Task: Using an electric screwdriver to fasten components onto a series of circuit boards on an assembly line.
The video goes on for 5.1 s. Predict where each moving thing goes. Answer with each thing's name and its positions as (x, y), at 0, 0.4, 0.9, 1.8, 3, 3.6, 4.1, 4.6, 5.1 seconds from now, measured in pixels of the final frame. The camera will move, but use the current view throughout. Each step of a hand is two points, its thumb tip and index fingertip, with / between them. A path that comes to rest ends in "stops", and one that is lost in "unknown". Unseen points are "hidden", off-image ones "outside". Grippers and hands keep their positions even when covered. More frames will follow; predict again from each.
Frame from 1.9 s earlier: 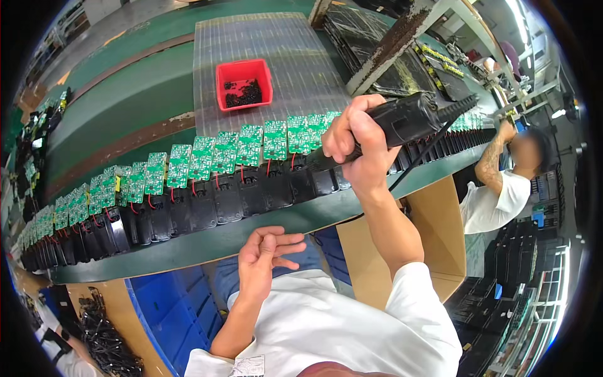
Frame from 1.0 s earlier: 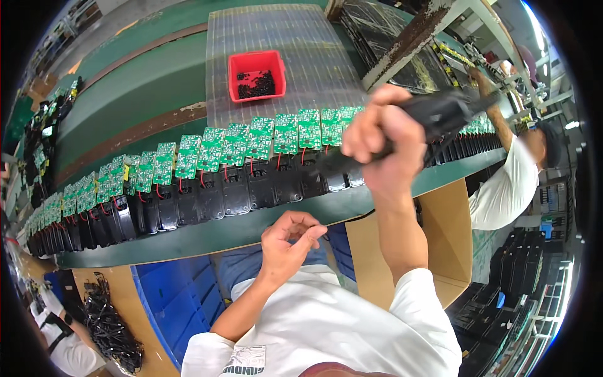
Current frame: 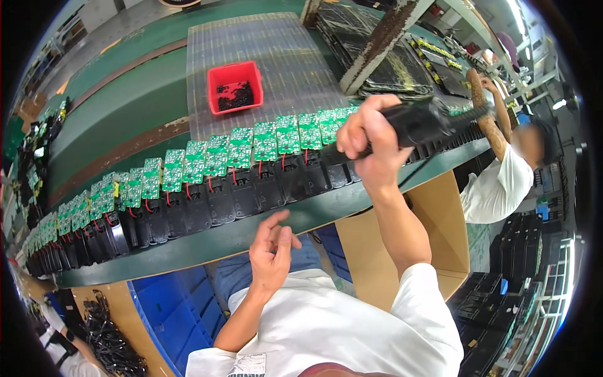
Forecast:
black electric screwdriver: (391, 129) (371, 119) (355, 113) (191, 275) (204, 263) (218, 259) stops
batch of black housings with green circuit boards: (219, 181) (219, 181) (219, 181) (219, 181) (188, 191) (139, 208) (137, 205) (139, 207) (149, 202)
left hand: (288, 230)/(290, 218) (296, 233)/(299, 224) (317, 236)/(323, 227) (155, 271)/(183, 260) (200, 250)/(206, 252) (221, 251)/(217, 253) stops
right hand: (373, 112)/(367, 112) (345, 109)/(346, 113) (319, 116)/(326, 119) (318, 317)/(305, 298) (274, 160)/(270, 117) (136, 191)/(141, 156) (133, 189)/(137, 148) (126, 188)/(125, 157) (199, 209)/(184, 203)

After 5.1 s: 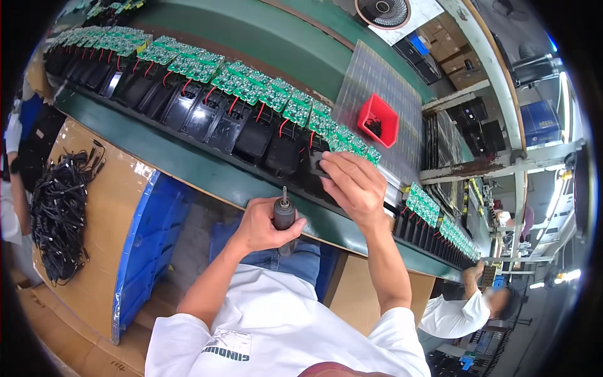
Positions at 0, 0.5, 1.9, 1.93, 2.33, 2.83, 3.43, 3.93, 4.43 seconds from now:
black electric screwdriver: (285, 222) hidden (285, 224) (284, 224) (282, 221) (357, 272) (459, 256) (446, 260) (446, 263)
batch of black housings with green circuit boards: (287, 132) (290, 134) (276, 126) (275, 125) (276, 122) (297, 118) stops
batch of black housings with green circuit boards: (432, 226) (432, 226) (432, 226) (432, 226) (432, 226) (432, 226) (424, 229) (416, 225) (390, 203)
right hand: (327, 176)/(328, 164) (313, 178)/(311, 166) (343, 164)/(354, 126) (342, 164)/(352, 126) (334, 154)/(348, 113) (343, 313)/(352, 264) (457, 250)/(456, 252) (444, 253)/(443, 255) (444, 257)/(445, 253)

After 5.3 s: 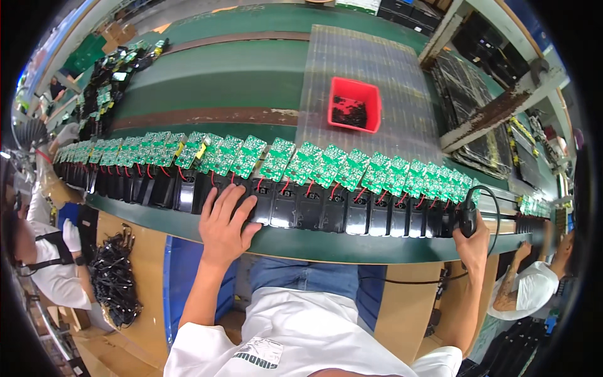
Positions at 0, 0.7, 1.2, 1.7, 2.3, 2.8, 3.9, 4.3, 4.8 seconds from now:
black electric screwdriver: (468, 224) (422, 271) (419, 277) (417, 277) (416, 273) (406, 248) (338, 185) (277, 146) (231, 134)
left hand: (265, 222)/(254, 197) (353, 122)/(353, 115) (372, 113)/(367, 110) (374, 108)/(372, 105) (379, 85)/(379, 88) (376, 76)/(378, 81) (305, 244)/(301, 234) (259, 237)/(267, 231) (271, 238)/(281, 236)
right hand: (462, 228)/(465, 217) (402, 263)/(425, 238) (393, 264)/(410, 255) (399, 265)/(415, 255) (397, 262)/(418, 249) (386, 238)/(406, 224) (364, 141)/(336, 138) (271, 120)/(250, 115) (212, 124)/(212, 124)

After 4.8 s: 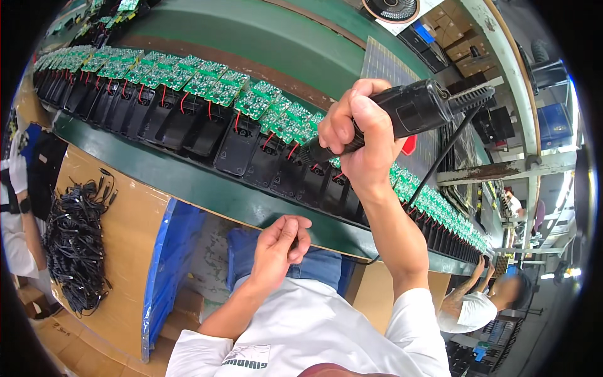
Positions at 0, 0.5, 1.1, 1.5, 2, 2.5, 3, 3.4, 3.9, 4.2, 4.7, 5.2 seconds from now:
black electric screwdriver: (382, 121) (376, 121) (422, 143) (432, 188) (443, 195) (411, 149) (394, 149) (449, 200) (452, 209) (458, 207) (427, 169) (419, 172)
left hand: (296, 226)/(307, 225) (295, 220)/(310, 220) (299, 226)/(307, 225) (327, 234)/(328, 228) (324, 231)/(328, 218) (310, 228)/(319, 231) (319, 227)/(318, 230) (337, 234)/(334, 230) (348, 242)/(349, 238) (332, 233)/(336, 221) (323, 229)/(335, 234) (336, 229)/(332, 250)
right hand: (361, 98)/(355, 96) (347, 104)/(345, 105) (408, 112)/(398, 109) (446, 158)/(437, 153) (451, 171)/(443, 170) (392, 127)/(387, 130) (359, 138)/(361, 138) (467, 171)/(460, 166) (469, 187)/(463, 187) (462, 187)/(455, 184) (412, 150)/(409, 149) (400, 156)/(399, 157)

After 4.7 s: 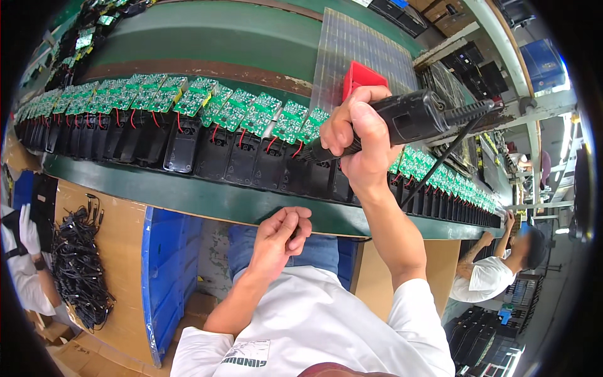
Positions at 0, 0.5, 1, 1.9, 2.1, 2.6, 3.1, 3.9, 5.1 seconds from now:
black electric screwdriver: (382, 124) (374, 131) (425, 175) (425, 150) (415, 144) (392, 134) (440, 178) (441, 191) (415, 151)
left hand: (293, 212)/(308, 216) (305, 210)/(308, 233) (330, 219)/(330, 213) (306, 221)/(318, 215) (305, 223)/(318, 216) (310, 220)/(319, 216) (324, 227)/(322, 226) (331, 227)/(334, 219) (327, 219)/(338, 220)
right hand: (357, 107)/(354, 106) (346, 117)/(346, 119) (451, 143)/(442, 142) (414, 128)/(409, 128) (403, 122)/(398, 128) (356, 126)/(361, 126) (449, 149)/(440, 147) (456, 169)/(450, 169) (382, 140)/(383, 141)

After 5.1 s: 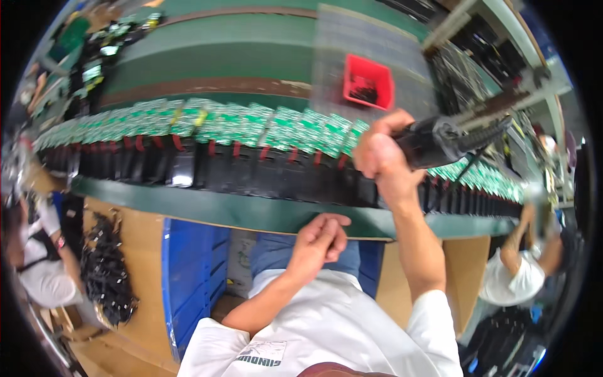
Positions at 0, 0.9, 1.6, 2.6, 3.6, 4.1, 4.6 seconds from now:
black electric screwdriver: (415, 146) (444, 192) (444, 200) hidden (476, 210) (478, 179) (458, 163)
left hand: (335, 221)/(347, 222) (342, 225)/(348, 227) (363, 243)/(367, 236) (338, 228)/(344, 235) (374, 242)/(373, 234) (351, 227)/(364, 228) (349, 234)/(358, 244)
right hand: (374, 138)/(376, 138) (463, 170)/(453, 168) (469, 174)/(458, 176) unknown

